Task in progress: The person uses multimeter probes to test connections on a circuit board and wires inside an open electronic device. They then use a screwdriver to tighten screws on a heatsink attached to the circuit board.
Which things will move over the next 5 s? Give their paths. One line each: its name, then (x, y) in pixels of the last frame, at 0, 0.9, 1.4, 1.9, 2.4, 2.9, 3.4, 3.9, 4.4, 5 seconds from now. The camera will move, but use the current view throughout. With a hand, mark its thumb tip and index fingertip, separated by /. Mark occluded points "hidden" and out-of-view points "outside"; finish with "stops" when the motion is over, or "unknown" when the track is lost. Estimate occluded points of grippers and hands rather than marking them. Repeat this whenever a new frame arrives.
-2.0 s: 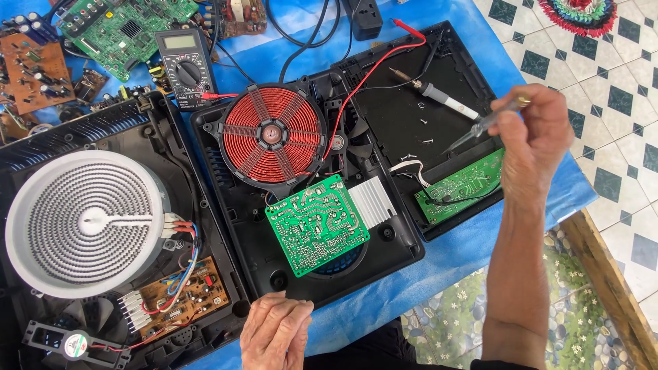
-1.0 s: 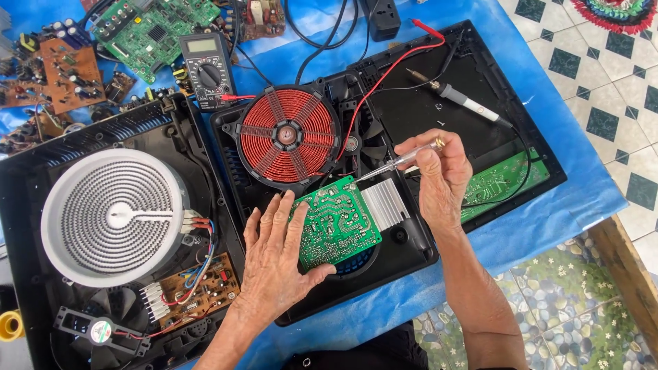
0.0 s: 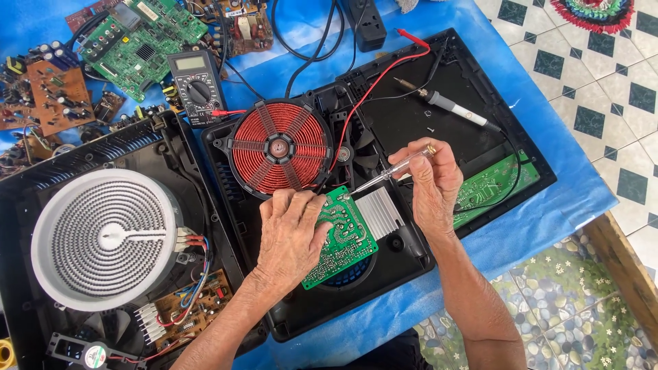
clear-handled tester screwdriver: (392, 171) (393, 171) (395, 175) (389, 177) (386, 181) (395, 176) (388, 179) (377, 187) (372, 184) (590, 94)
left hand: (330, 224)/(325, 197) (355, 271)/(329, 201) (354, 270)/(330, 202) (354, 270)/(333, 201) (356, 270)/(338, 203) (355, 271)/(333, 204) (356, 273)/(330, 197) (355, 279)/(321, 193) (316, 220)/(324, 195) (311, 216)/(320, 194)
right hand: (418, 155)/(411, 147) (418, 154)/(414, 146) (419, 160)/(417, 152) (410, 163)/(410, 156) (397, 170)/(405, 159) (403, 165)/(404, 164) (391, 171)/(393, 168) (375, 183)/(377, 180) (378, 177)/(379, 176) (580, 97)/(587, 89)

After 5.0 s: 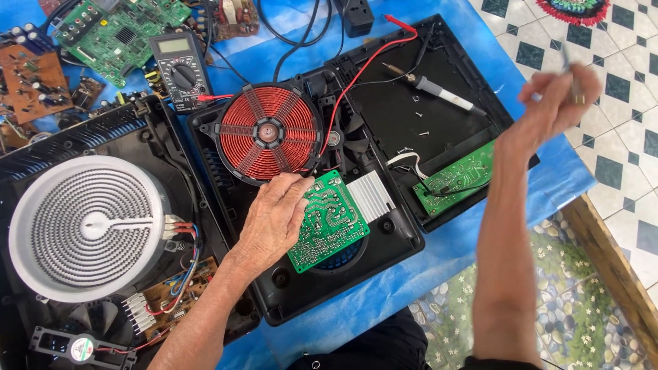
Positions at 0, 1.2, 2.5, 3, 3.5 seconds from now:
clear-handled tester screwdriver: (571, 74) (561, 119) (568, 117) stops
left hand: (302, 200)/(311, 177) (604, 345)/(571, 331) (595, 328)/(589, 316) (604, 309)/(561, 288) (607, 304)/(570, 305)
right hand: (562, 78)/(568, 69) (555, 116)/(553, 113) (559, 111)/(559, 109) stops

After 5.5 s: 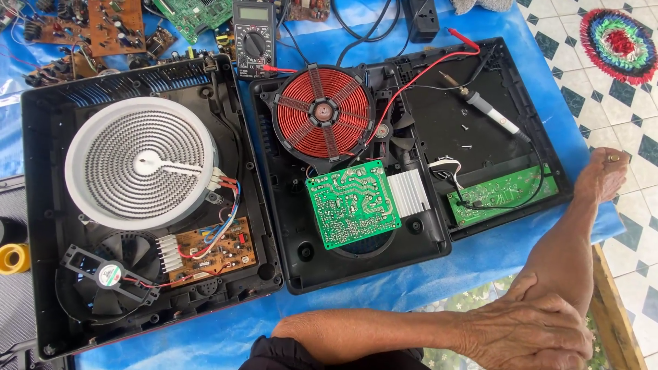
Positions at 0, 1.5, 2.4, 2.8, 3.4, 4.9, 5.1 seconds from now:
clear-handled tester screwdriver: (613, 158) (614, 160) (483, 141) (373, 178) (399, 175) (401, 177) (407, 174)
right hand: (603, 155)/(603, 152) (607, 155)/(606, 151) (530, 133)/(507, 134) (385, 181)/(380, 172) (407, 168)/(398, 169) (409, 164)/(402, 170) (418, 159)/(408, 168)

